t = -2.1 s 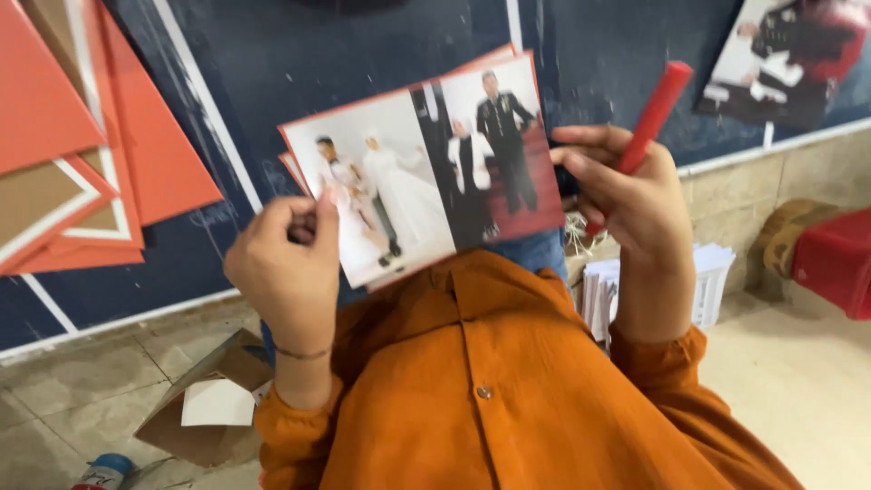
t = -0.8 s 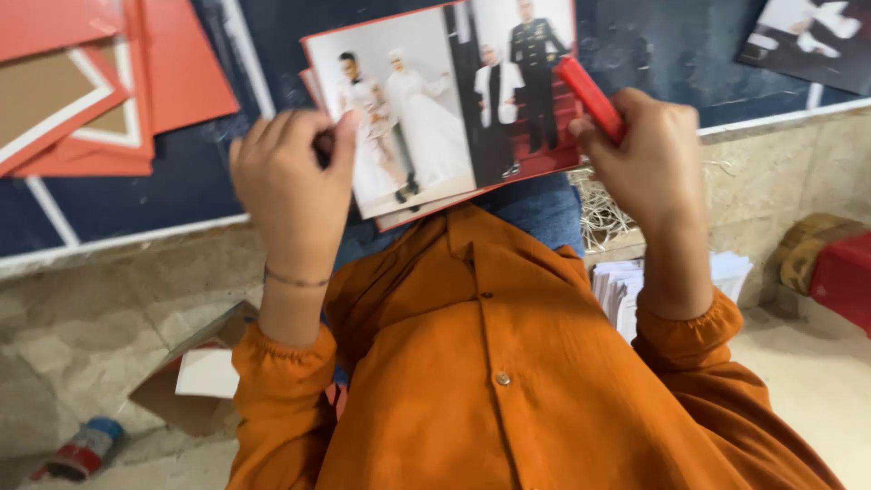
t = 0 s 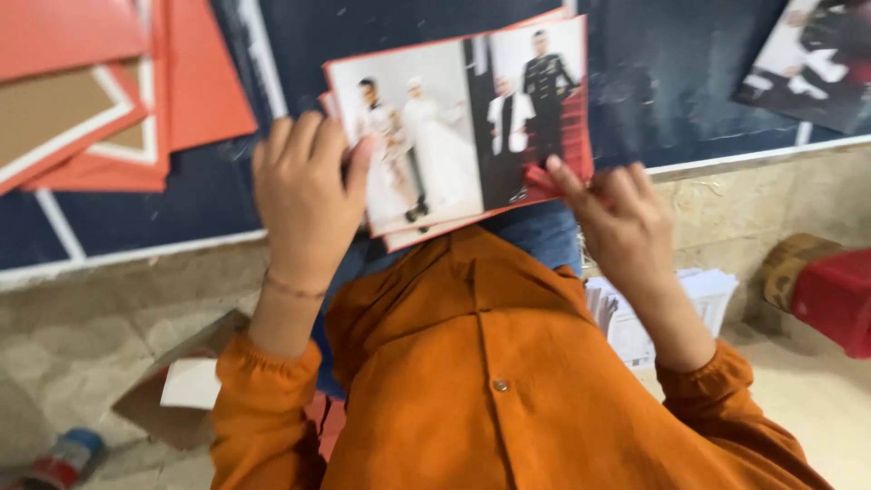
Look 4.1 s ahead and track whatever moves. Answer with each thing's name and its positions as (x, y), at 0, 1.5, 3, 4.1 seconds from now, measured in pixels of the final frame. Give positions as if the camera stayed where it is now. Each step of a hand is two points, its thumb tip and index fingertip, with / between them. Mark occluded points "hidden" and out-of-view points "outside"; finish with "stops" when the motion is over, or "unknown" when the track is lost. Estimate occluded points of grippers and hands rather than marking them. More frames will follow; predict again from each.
red utility knife: (544, 177) (328, 129) (546, 138) (556, 102)
orange-backed wedding photo invitation: (460, 125) (452, 139) (459, 136) (429, 147)
left hand: (372, 135)/(337, 159) (383, 217)/(334, 231) (515, 242)/(460, 205) (370, 224)/(354, 262)
right hand: (566, 180)/(554, 153) (385, 132)/(324, 121) (499, 161)/(546, 112) (549, 171)/(573, 79)

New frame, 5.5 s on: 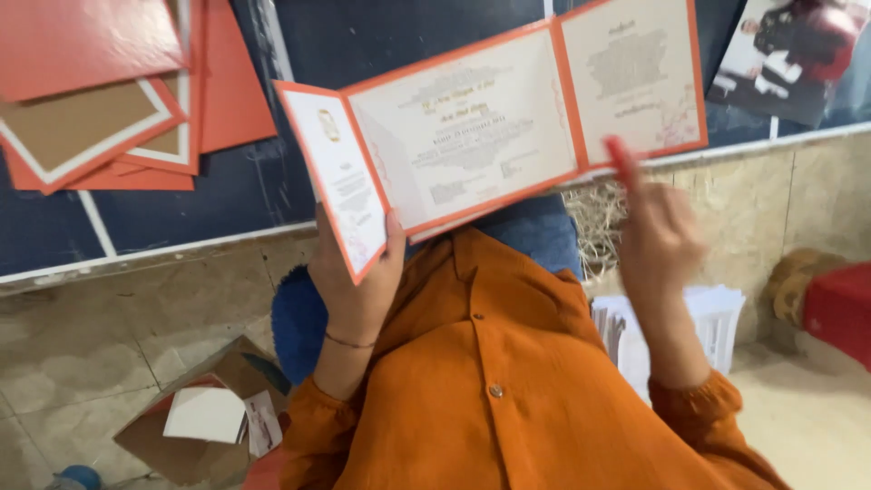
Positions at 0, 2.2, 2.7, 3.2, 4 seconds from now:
red utility knife: (622, 161) hidden hidden hidden (831, 17)
orange-backed wedding photo invitation: (470, 133) (500, 92) stops
orange-edged brown cover board: hidden outside outside outside (488, 159)
left hand: (391, 211)/(365, 222) outside outside outside (454, 220)/(470, 209)

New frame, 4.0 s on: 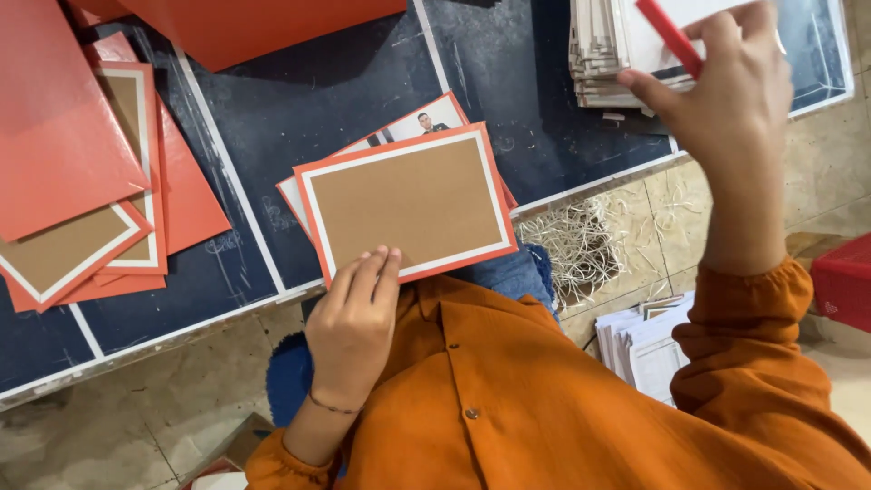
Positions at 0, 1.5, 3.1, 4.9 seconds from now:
red utility knife: (672, 38) (462, 296) hidden (635, 243)
orange-edged brown cover board: (406, 207) (380, 223) (380, 223) (401, 207)
folded wedding photo invitation sheet: (708, 34) (469, 114) (81, 240) (457, 326)
left hand: (384, 265)/(394, 254) (419, 224)/(436, 188) (9, 331)/outside (430, 241)/(424, 189)
right hand: (625, 73)/(683, 50) (473, 247)/(472, 240) unknown

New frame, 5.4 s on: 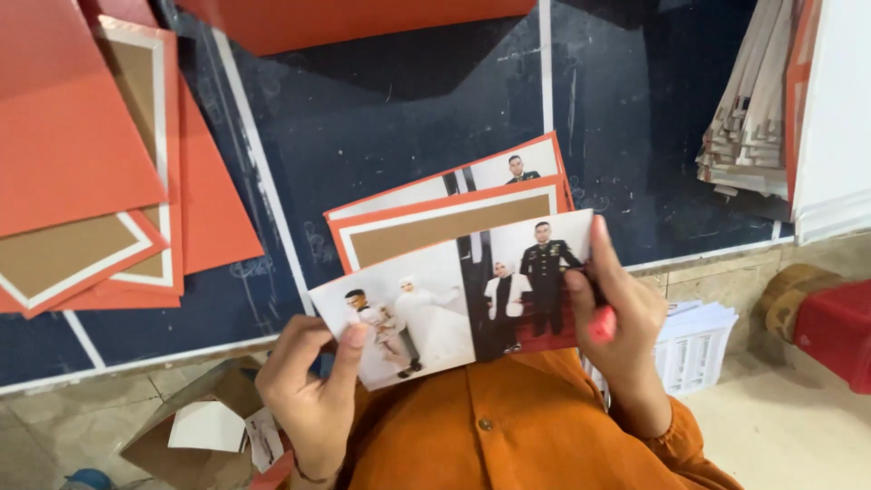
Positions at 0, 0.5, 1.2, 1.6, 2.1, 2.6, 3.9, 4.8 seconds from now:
red utility knife: (602, 325) (576, 284) (571, 279) (573, 276) (581, 271) (584, 264) (569, 252) (613, 251)
folded wedding photo invitation sheet: (460, 299) (454, 275) (453, 267) (454, 266) (462, 268) (462, 267) (457, 269) (454, 263)
left hand: (361, 325)/(352, 338) (363, 294)/(341, 312) (358, 286)/(341, 304) (362, 285)/(346, 299) (358, 279)/(350, 301) (355, 274)/(350, 304) (359, 271)/(351, 299) (350, 270)/(347, 292)
right hand: (575, 273)/(600, 230) (561, 252)/(569, 209) (559, 246)/(564, 206) (560, 244)/(565, 206) (563, 241)/(567, 206) (562, 235)/(568, 200) (551, 246)/(557, 220) (553, 286)/(569, 278)

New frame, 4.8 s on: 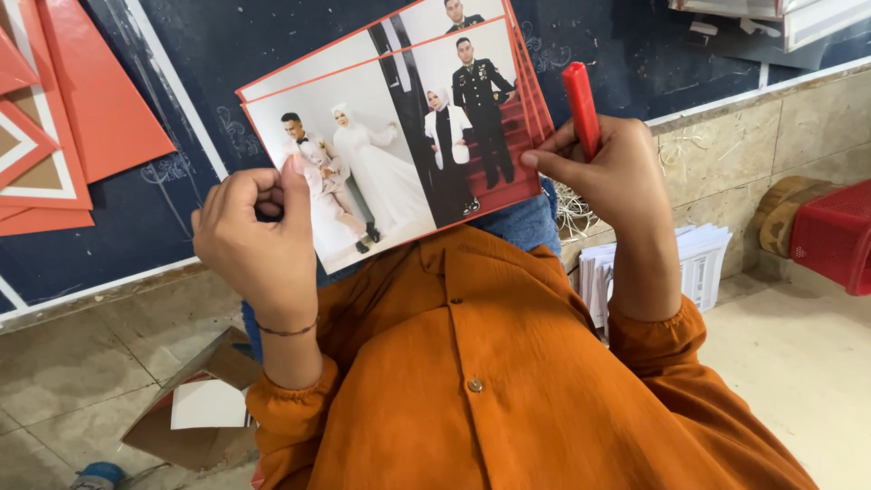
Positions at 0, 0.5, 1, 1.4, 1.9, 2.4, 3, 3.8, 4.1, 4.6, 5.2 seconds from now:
red utility knife: (584, 112) (580, 111) (572, 115) (547, 119) (514, 155) (529, 159) (534, 86) (546, 28) (583, 111) (572, 97) (574, 119)
folded wedding photo invitation sheet: (406, 144) (412, 144) (412, 144) (424, 149) (396, 129) (392, 133) (387, 121) (397, 111) (402, 139) stops
left hand: (284, 158)/(286, 186) (292, 157)/(266, 195) (292, 159)/(271, 191) (339, 177)/(314, 202) (298, 161)/(312, 117) (284, 161)/(294, 195) (288, 160)/(297, 123) (288, 159)/(296, 124) (275, 166)/(287, 126) (293, 163)/(288, 116) (282, 167)/(296, 125)
right hand: (522, 166)/(539, 155) (529, 155)/(549, 154) (531, 151)/(552, 155) (520, 152)/(550, 152) (505, 171)/(493, 139) (519, 165)/(509, 135) (540, 118)/(532, 90) (538, 74)/(583, 72) (536, 155)/(534, 93) (516, 119)/(520, 86) (526, 144)/(541, 103)

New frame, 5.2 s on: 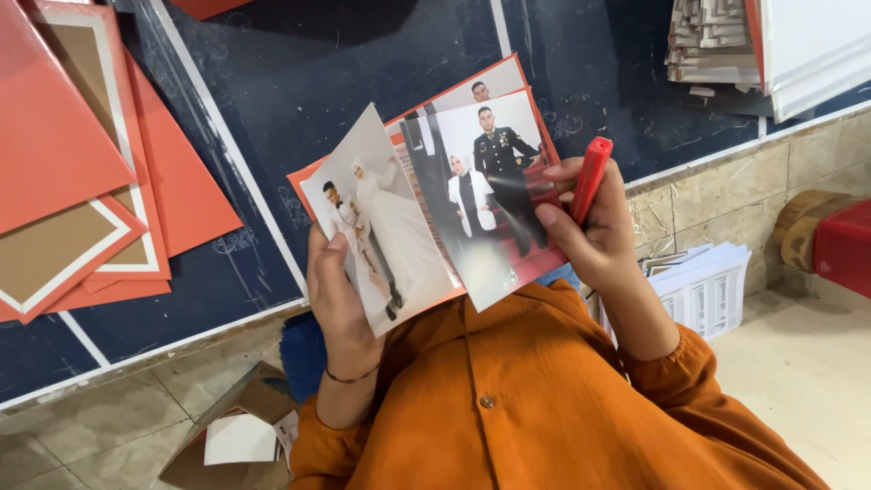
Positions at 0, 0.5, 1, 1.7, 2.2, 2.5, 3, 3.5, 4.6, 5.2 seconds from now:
red utility knife: (588, 184) (545, 261) (577, 128) (680, 263) (657, 267) (692, 373) (748, 379) (576, 190) (541, 165) (541, 163)
orange-edged brown cover board: (425, 197) (425, 197) (425, 197) (425, 197) (425, 197) (440, 201) (429, 188) (418, 158) stops
folded wedding photo invitation sheet: (435, 211) (423, 220) (468, 219) (467, 287) (447, 335) (492, 409) (552, 436) (432, 222) (421, 197) (420, 193)
left hand: (332, 238)/(341, 197) (337, 234)/(349, 206) (375, 251)/(376, 212) (328, 322)/(325, 283) (272, 254)/(242, 233) (457, 284)/(460, 217) (422, 271)/(424, 234) (326, 258)/(325, 279) (333, 229)/(325, 253) (333, 225)/(326, 253)
right hand: (545, 205)/(557, 169) (522, 253)/(530, 199) (537, 158)/(537, 138) (612, 251)/(618, 259) (666, 370)/(659, 367) (679, 433)/(669, 431) (751, 378)/(725, 369) (557, 178)/(575, 121) (557, 161)/(532, 113) (549, 155)/(531, 112)

